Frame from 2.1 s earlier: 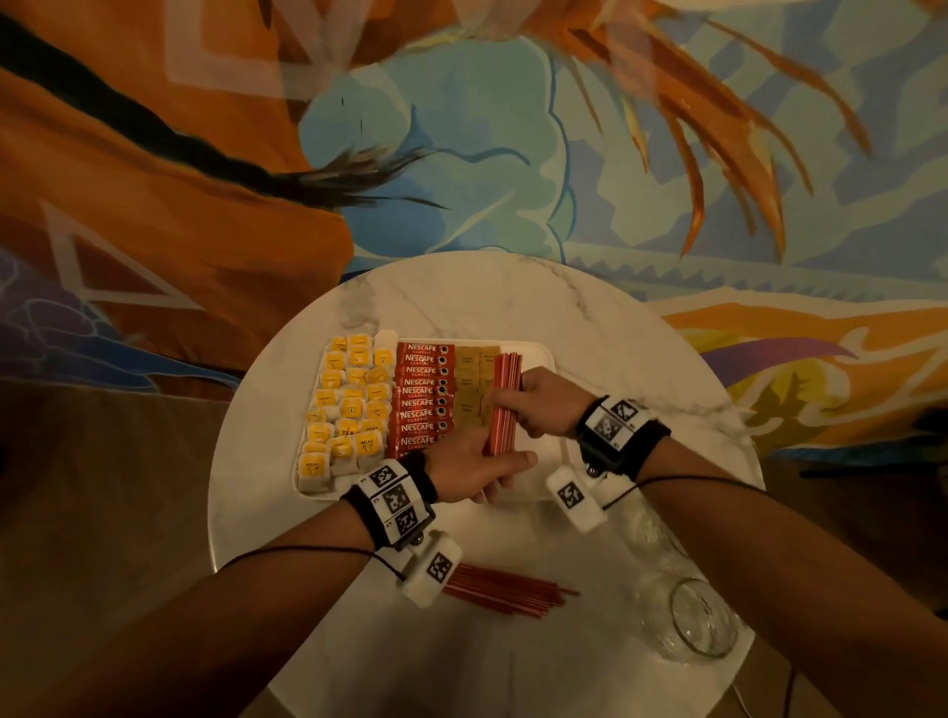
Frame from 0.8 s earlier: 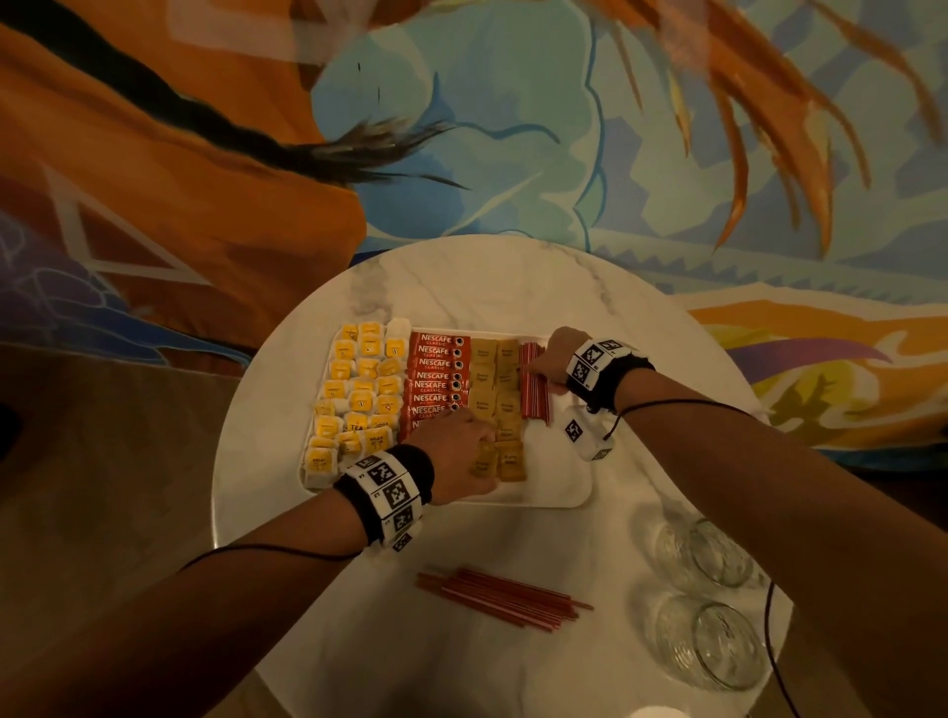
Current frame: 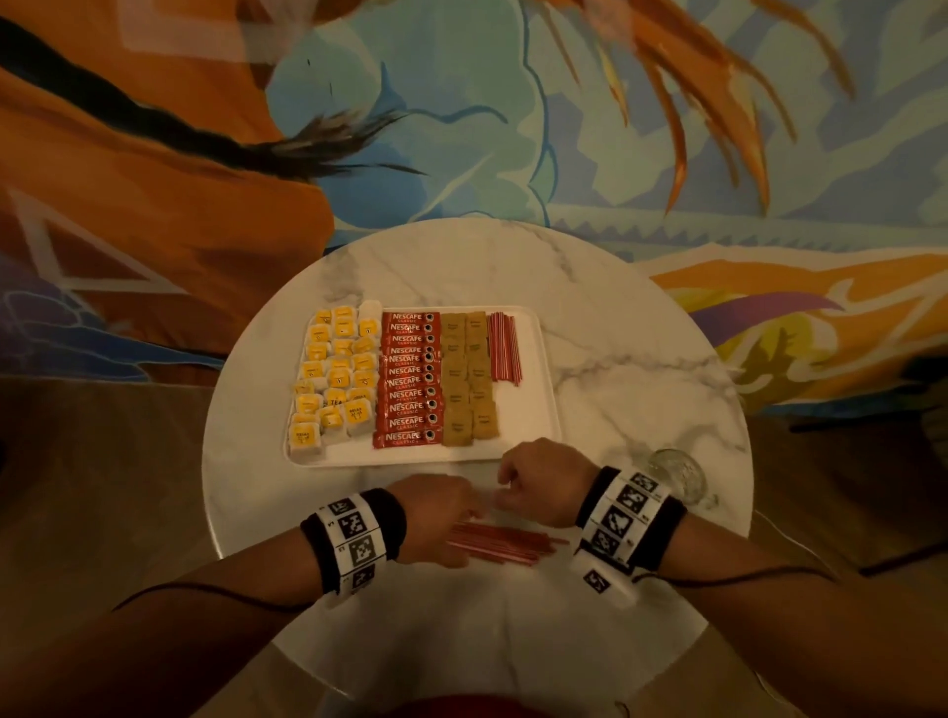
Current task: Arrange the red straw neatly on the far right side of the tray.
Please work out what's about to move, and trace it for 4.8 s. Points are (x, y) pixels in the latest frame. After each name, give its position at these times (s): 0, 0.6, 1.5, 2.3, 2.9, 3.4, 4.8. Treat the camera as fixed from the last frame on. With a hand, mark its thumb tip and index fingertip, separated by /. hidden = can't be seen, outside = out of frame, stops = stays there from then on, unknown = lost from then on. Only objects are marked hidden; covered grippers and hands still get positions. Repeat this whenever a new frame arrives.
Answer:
bundle of red straws: (499, 543) (478, 543) (468, 540) (453, 466) (442, 407) (406, 384) (420, 362)
left hand: (474, 556)/(488, 512) (466, 551)/(479, 547) (471, 543)/(475, 541) (442, 479)/(427, 427) (461, 378)/(476, 386) (408, 345)/(427, 371) (442, 342)/(456, 384)
right hand: (490, 493)/(504, 482) (502, 549)/(506, 545) (491, 540)/(489, 539) (485, 489)/(479, 485) (452, 430)/(447, 440) (473, 429)/(462, 445) (482, 389)/(456, 384)

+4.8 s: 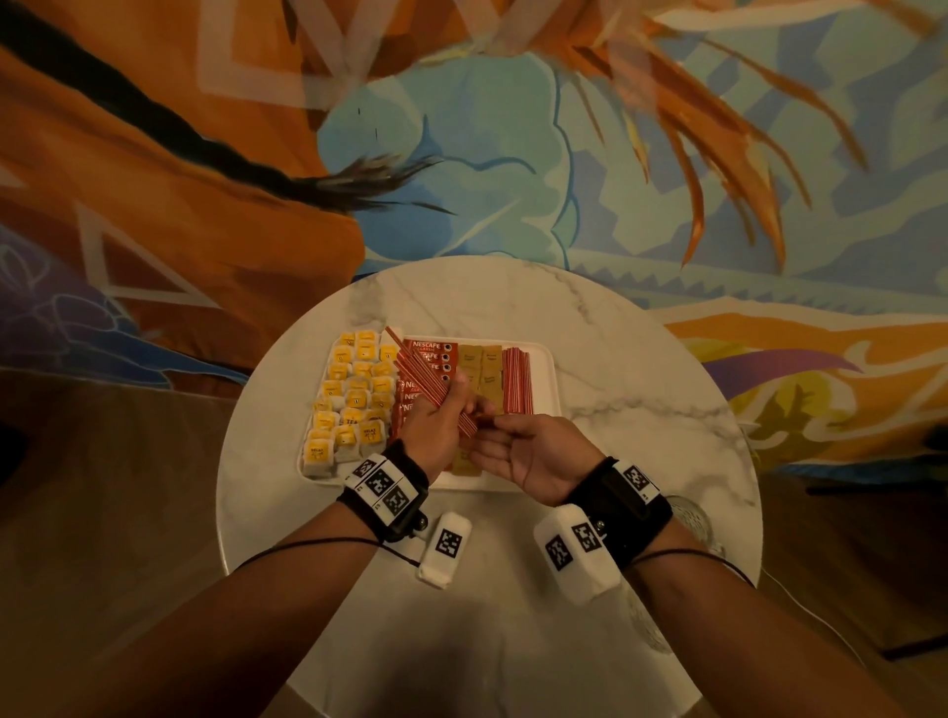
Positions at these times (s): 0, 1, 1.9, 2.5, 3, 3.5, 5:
bundle of red straws: (437, 389) (468, 410) (499, 420) (540, 348) (538, 381) stops
left hand: (460, 372)/(470, 412) (494, 433)/(474, 473) (508, 468)/(490, 502) (534, 399)/(517, 408) (524, 423)/(517, 377) (522, 424)/(523, 373) (538, 418)/(540, 380)
right hand: (495, 420)/(470, 413) (483, 366)/(462, 332) (492, 392)/(488, 408) (530, 336)/(550, 356) (525, 369)/(550, 376) (534, 384)/(545, 382) (545, 412)/(550, 390)

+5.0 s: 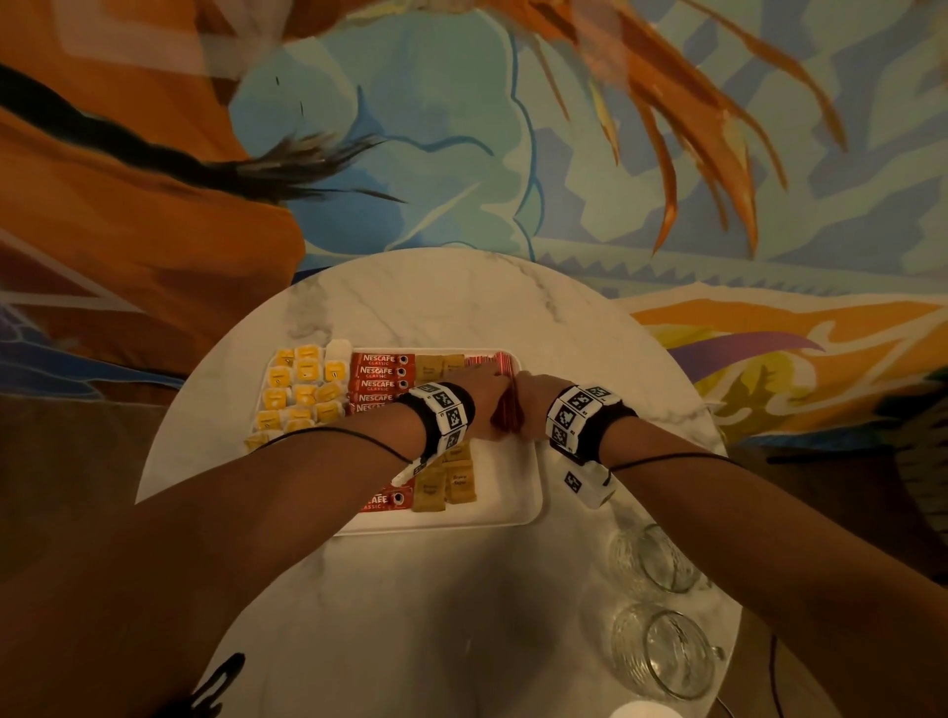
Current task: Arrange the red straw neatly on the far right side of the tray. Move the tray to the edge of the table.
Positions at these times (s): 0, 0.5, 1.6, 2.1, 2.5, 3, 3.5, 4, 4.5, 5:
bundle of red straws: (495, 391) (488, 394) (493, 392) (490, 391) (487, 390) (478, 393) (478, 393) (478, 394) (473, 412) (461, 417)
bundle of red straws: (510, 394) (504, 392) (508, 392) (508, 390) (508, 390) (505, 393) (505, 393) (505, 395) (501, 414) (490, 421)
white tray of coffee sachets: (394, 435) (394, 435) (394, 435) (394, 435) (394, 435) (394, 435) (394, 435) (396, 436) (384, 451) (367, 452)
left hand: (508, 437)/(508, 391) (483, 439)/(488, 393) (503, 435)/(494, 394) (487, 436)/(487, 392) (491, 419)/(483, 385) (392, 402)/(379, 379) (278, 449)/(261, 428) (272, 479)/(243, 451) (264, 481)/(261, 481) (250, 472)/(235, 457)
right hand: (515, 429)/(519, 403) (507, 436)/(513, 399) (512, 435)/(517, 391) (517, 430)/(520, 393) (500, 413)/(517, 381) (497, 393)/(510, 369) (493, 445)/(514, 425) (491, 477)/(528, 452) (480, 483)/(516, 483) (463, 486)/(496, 479)

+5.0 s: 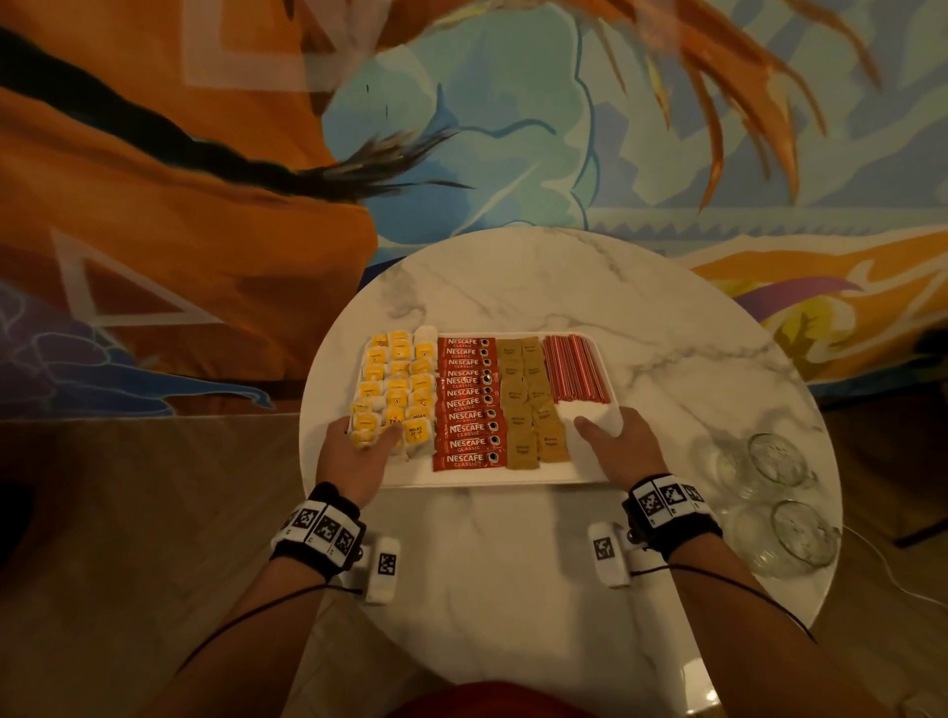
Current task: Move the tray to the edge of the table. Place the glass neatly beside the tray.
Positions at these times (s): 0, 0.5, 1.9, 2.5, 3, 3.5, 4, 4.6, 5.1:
bundle of red straws: (561, 367) (566, 337) (553, 275) (552, 273) (544, 265) stops
bundle of red straws: (588, 367) (595, 337) (574, 273) (573, 271) (565, 263) stops
white tray of coffee sachets: (483, 406) (486, 379) (494, 304) (492, 302) (484, 293) stops
left hand: (398, 425)/(375, 418) (397, 402)/(380, 394) (438, 321)/(382, 319) (440, 358)/(398, 308) (421, 348)/(384, 306) (427, 346)/(385, 304) (415, 353)/(379, 317) (411, 346)/(371, 318) (475, 362)/(432, 336)
right hand: (581, 420)/(603, 415) (591, 393)/(611, 382) (565, 305)/(603, 300) (563, 358)/(591, 307) (562, 341)/(588, 307) (558, 337)/(581, 316) (571, 339)/(586, 322) (569, 338)/(588, 321) (678, 296)/(672, 274)

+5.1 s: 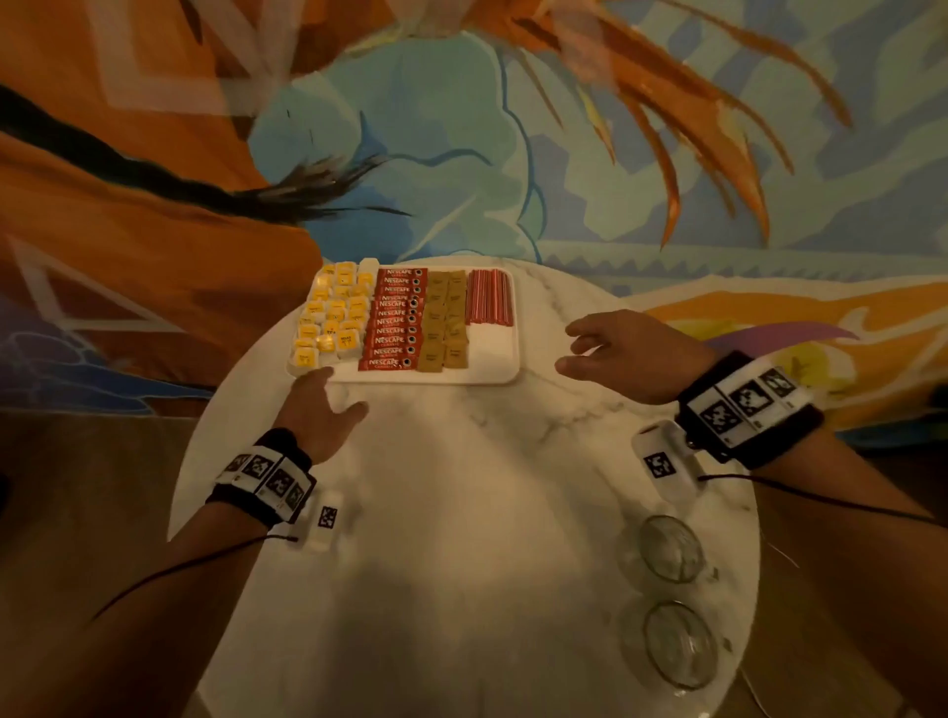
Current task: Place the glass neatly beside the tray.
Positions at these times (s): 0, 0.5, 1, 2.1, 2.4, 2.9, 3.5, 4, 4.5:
clear glass mug: (665, 549) (665, 549) (661, 534) (602, 537) (589, 536) (542, 506) (516, 465) (523, 448) (533, 389)
clear glass mug: (674, 642) (674, 642) (674, 642) (671, 652) (652, 633) (604, 456) (553, 391) (555, 384) (559, 382)
left hand: (366, 405)/(330, 373) (576, 507)/(572, 472) (635, 556)/(632, 499) (612, 561)/(580, 491) (598, 559)/(572, 495) (553, 530)/(522, 467) (525, 488)/(497, 432) (527, 469)/(508, 420) (536, 412)/(516, 363)
right hand: (554, 360)/(566, 329) (676, 506)/(670, 480) (654, 512)/(643, 506) outside/(624, 617) (673, 680)/(616, 597) (609, 494)/(586, 425) (553, 410)/(546, 364) (546, 401)/(554, 340) (577, 374)/(565, 374)

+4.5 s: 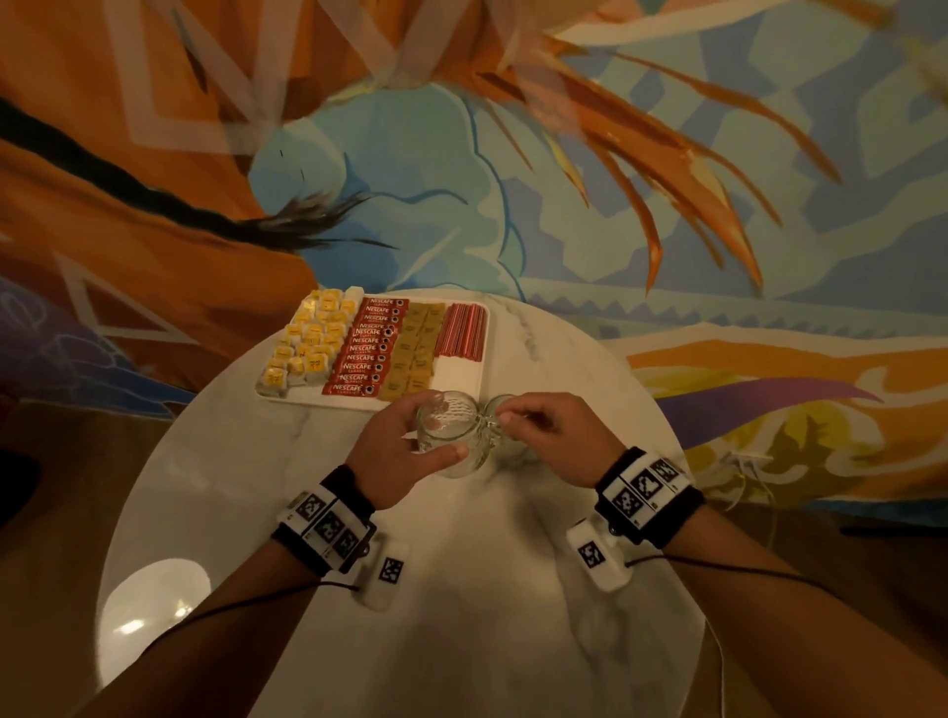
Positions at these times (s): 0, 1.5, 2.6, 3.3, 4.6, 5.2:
clear glass mug: (452, 429) (514, 359) (512, 320) stops
clear glass mug: (505, 422) (505, 422) (505, 422) (505, 422) (511, 382) (510, 361)
left hand: (460, 453)/(447, 401) (506, 368)/(498, 331) (505, 323)/(500, 303) (509, 321)/(501, 301) (505, 391)/(499, 357) (503, 372)/(493, 346)
right hand: (505, 418)/(495, 416) (546, 359)/(543, 357) (540, 320)/(537, 319) (545, 321)/(547, 312) (541, 387)/(541, 381) (548, 374)/(549, 358)

